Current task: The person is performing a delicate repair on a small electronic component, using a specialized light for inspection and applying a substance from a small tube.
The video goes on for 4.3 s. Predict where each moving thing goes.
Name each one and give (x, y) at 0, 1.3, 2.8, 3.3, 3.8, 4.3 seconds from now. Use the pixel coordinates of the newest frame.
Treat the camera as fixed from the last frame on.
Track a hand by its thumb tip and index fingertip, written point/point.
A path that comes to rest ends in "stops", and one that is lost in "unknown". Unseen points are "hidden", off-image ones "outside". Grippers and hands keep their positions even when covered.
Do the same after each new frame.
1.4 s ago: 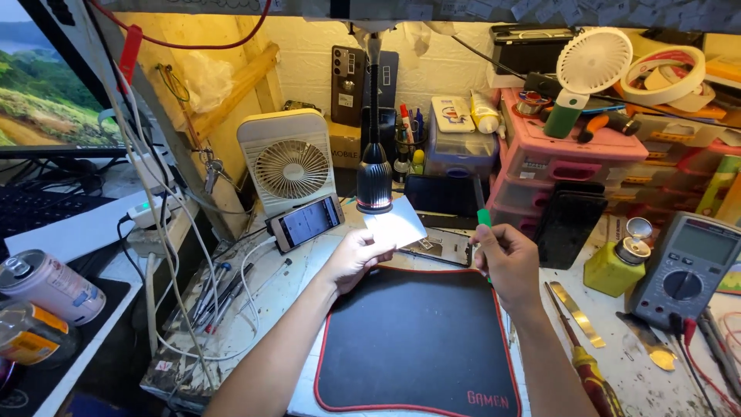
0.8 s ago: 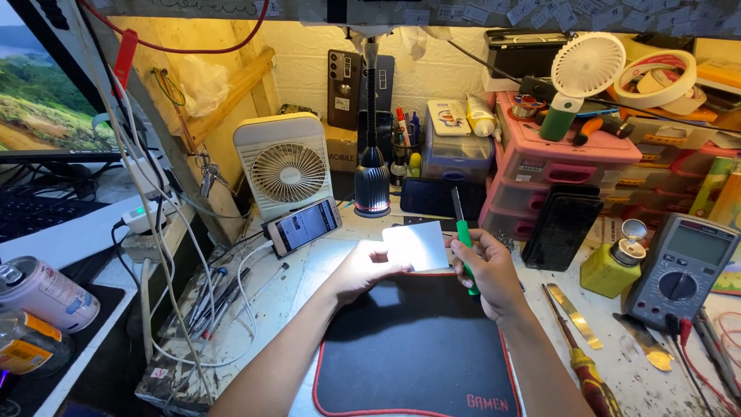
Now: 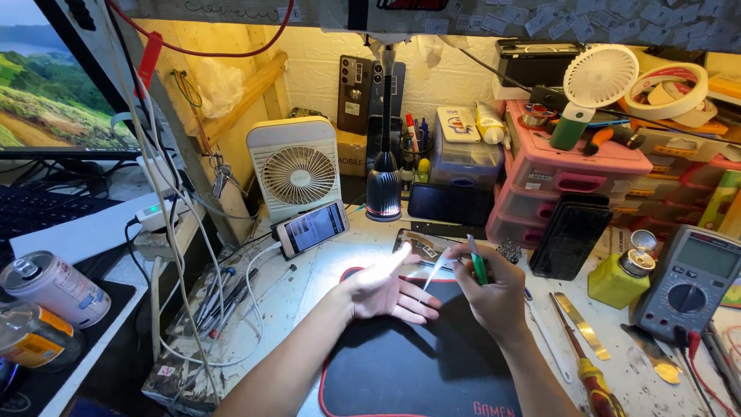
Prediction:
green utility knife: (478, 266) (429, 268) (435, 263) (442, 258) stops
small square white film: (434, 271) (381, 238) (405, 255) (401, 238) stops
left hand: (410, 243)/(420, 259) (370, 225)/(358, 199) (413, 271)/(416, 252) (395, 248)/(397, 231) (398, 247)/(395, 227) (397, 244)/(390, 224)
right hand: (453, 260)/(449, 256) (437, 264)/(428, 290) (441, 260)/(427, 277) (449, 256)/(434, 268) (451, 255)/(439, 271) (452, 254)/(442, 273)

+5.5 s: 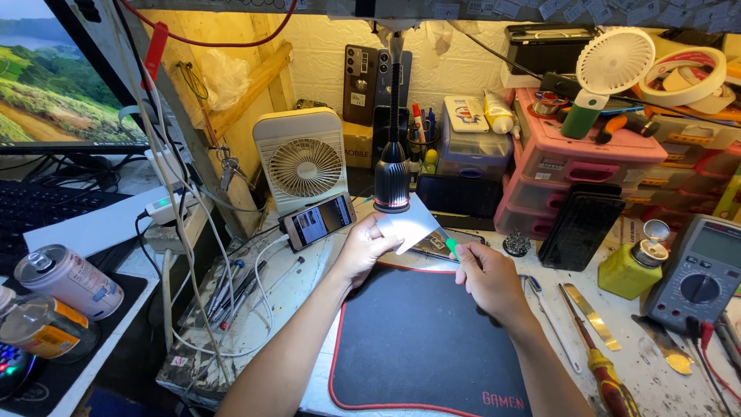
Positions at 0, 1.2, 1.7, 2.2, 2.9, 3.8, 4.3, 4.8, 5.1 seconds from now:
green utility knife: (454, 247) (466, 232) (481, 243) (503, 240) (585, 257) (481, 239) (563, 303) (599, 337) (634, 371)
small square white film: (410, 224) (412, 222) (422, 229) (415, 236) hidden (434, 233) (414, 242) (425, 250) (411, 243)
translucent notched plastic sheet: hidden hidden hidden (453, 227) (509, 223) (531, 295) (537, 318) stops
left hand: (404, 237)/(398, 217) (407, 236)/(396, 216) (415, 245)/(408, 217) (413, 252)/(409, 222) (525, 280)/(516, 274) (422, 245)/(420, 242) (402, 249)/(398, 253) (411, 252)/(412, 251) (396, 240)/(399, 238)
right hand: (459, 246)/(451, 268) (480, 240)/(471, 255) (466, 236)/(467, 230) (467, 239)/(486, 219) (520, 230)/(526, 222) (472, 239)/(468, 235) (563, 307)/(561, 291) unknown

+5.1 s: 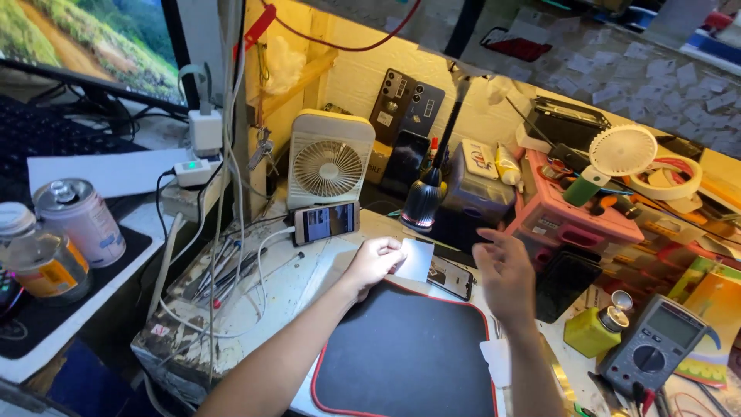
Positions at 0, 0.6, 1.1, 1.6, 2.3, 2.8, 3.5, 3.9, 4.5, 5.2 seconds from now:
small square white film: (415, 259) (413, 254) (416, 234) (425, 232) (421, 227) (425, 227) (427, 229) (425, 225) (428, 220) (425, 237)
left hand: (402, 254)/(403, 252) (400, 244)/(403, 247) (406, 216)/(407, 225) (402, 212)/(409, 223) (415, 229)/(405, 225) (395, 210)/(397, 222) (387, 204)/(401, 220) (399, 208)/(407, 223) (403, 208)/(412, 222) (393, 207)/(401, 228)
right hand: (475, 251)/(478, 235) (428, 254)/(421, 263) (427, 258)/(434, 230) (433, 241)/(442, 238) (437, 224)/(439, 231) (463, 229)/(448, 231) (431, 256)/(419, 235) (441, 251)/(421, 226) (447, 251)/(423, 225) (469, 249)/(433, 233)

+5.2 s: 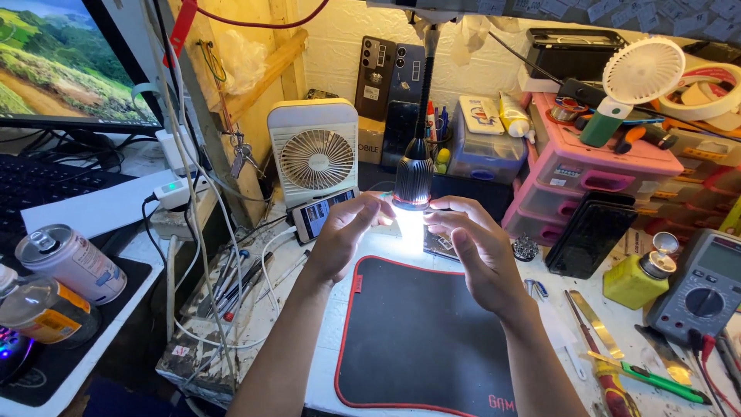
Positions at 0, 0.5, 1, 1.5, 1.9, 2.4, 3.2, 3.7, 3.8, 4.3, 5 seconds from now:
small square white film: (410, 225) (396, 300) (367, 324) (374, 297) (410, 253) (420, 264) (412, 227) (412, 235) (411, 235) (413, 232) (413, 216)
translucent notched plastic sheet: (558, 324) (558, 324) (558, 324) (558, 324) (558, 324) (538, 331) (423, 236) (418, 232) (418, 233) (417, 232) (420, 220)
left hand: (374, 196)/(389, 216) (396, 255)/(396, 245) (367, 238)/(368, 243) (376, 233)/(374, 241) (399, 244)/(403, 239) (403, 253)/(408, 253) (394, 225)/(395, 222) (396, 234)/(397, 226) (394, 234)/(395, 225) (397, 229)/(393, 219) (389, 208)/(382, 190)
right hand: (459, 231)/(422, 217) (414, 258)/(401, 270) (371, 322)/(371, 288) (377, 307)/(367, 264) (414, 259)/(424, 219) (527, 302)/(518, 295) (437, 216)/(430, 218) (436, 211)/(421, 217) (439, 210)/(422, 221) (434, 229)/(429, 236) (435, 200)/(426, 204)

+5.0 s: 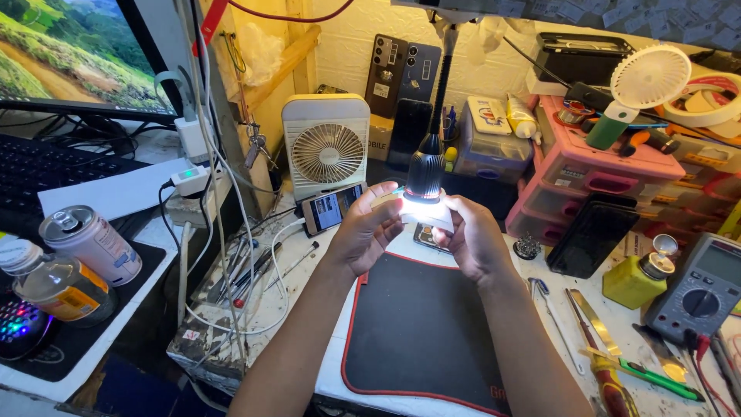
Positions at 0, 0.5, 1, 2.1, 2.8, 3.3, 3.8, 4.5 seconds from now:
small square white film: (425, 212) (425, 208) (426, 207) (412, 219) (422, 225) (482, 218) (521, 193) (604, 137)
translucent notched plastic sheet: (432, 215) (433, 211) (435, 210) (479, 210) (577, 300) stops
left hand: (402, 203)/(394, 186) (399, 195)/(391, 182) (400, 193)/(393, 180) (398, 216)/(392, 198) (403, 216)/(405, 208) (419, 236)/(424, 235) (413, 238)/(418, 238) (413, 240)/(418, 240)
right hand: (446, 197)/(438, 201) (445, 194)/(438, 199) (445, 190)/(449, 206) (495, 214)/(497, 213) (488, 210)/(480, 212) (500, 217)/(497, 217) (540, 204)/(536, 204) (603, 161)/(600, 160)

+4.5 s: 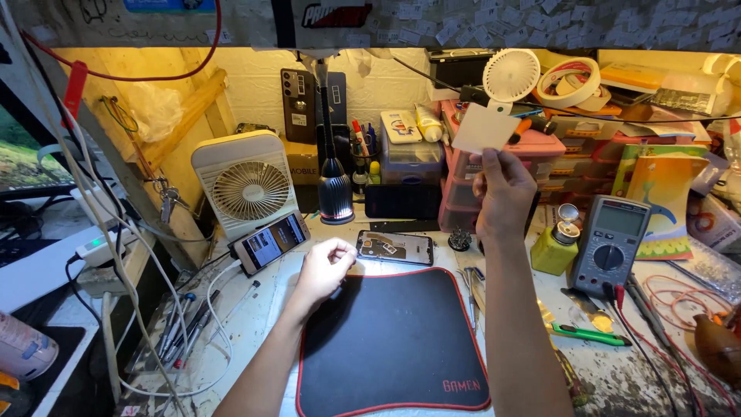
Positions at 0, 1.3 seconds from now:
small square white film: (484, 130) (380, 265)
left hand: (350, 254)/(356, 253) (369, 258)/(372, 265)
right hand: (489, 150)/(487, 150) outside

